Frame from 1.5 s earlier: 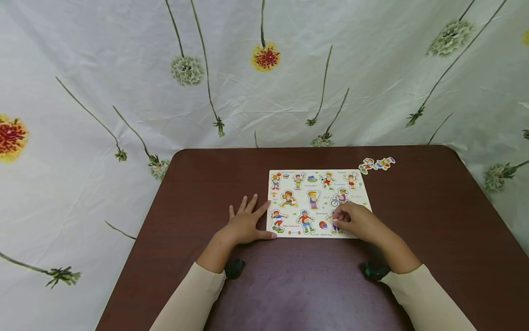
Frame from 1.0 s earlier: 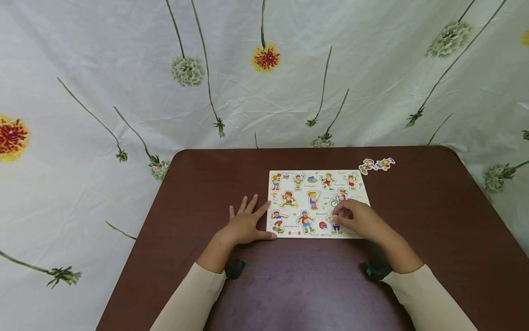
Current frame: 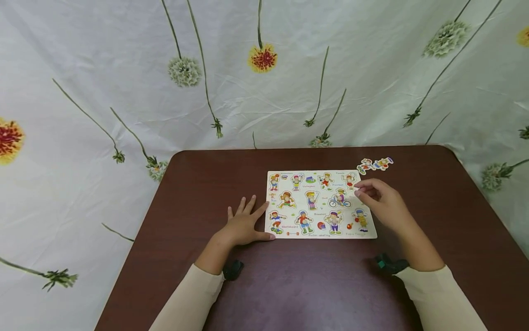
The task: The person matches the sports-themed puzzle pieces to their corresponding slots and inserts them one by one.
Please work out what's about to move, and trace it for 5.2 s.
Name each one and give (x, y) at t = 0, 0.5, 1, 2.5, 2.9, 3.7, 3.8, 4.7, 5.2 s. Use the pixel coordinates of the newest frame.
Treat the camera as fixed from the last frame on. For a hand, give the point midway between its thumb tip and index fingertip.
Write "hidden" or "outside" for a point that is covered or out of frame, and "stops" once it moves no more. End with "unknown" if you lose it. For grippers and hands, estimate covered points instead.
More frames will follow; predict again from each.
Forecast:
table tennis player puzzle piece: (383, 164) (383, 164) (383, 164) (384, 173) (386, 176) (376, 198) (373, 202) (362, 220) (362, 221)
right hand: (345, 189) (358, 181) (371, 168) (376, 172) (377, 176) (365, 199) (362, 203) (350, 218) (349, 219)

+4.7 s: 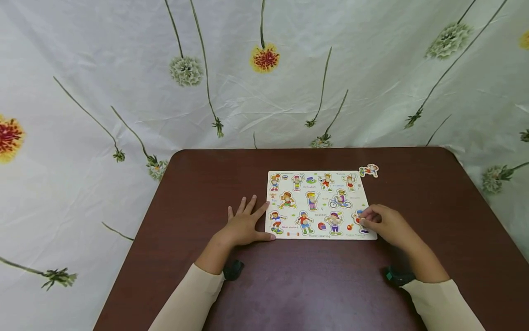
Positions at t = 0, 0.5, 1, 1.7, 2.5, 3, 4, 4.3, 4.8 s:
right hand: (350, 219) (350, 220) (350, 217) (359, 197) (367, 177) (365, 169) (362, 170) stops

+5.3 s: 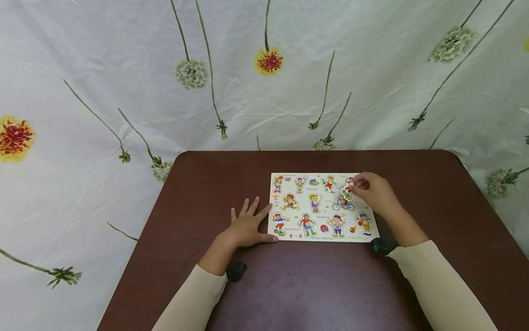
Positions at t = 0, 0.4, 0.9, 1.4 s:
skateboarder puzzle piece: (348, 189) (325, 203) (297, 217) hidden
right hand: (341, 186) (316, 198) (286, 212) unknown

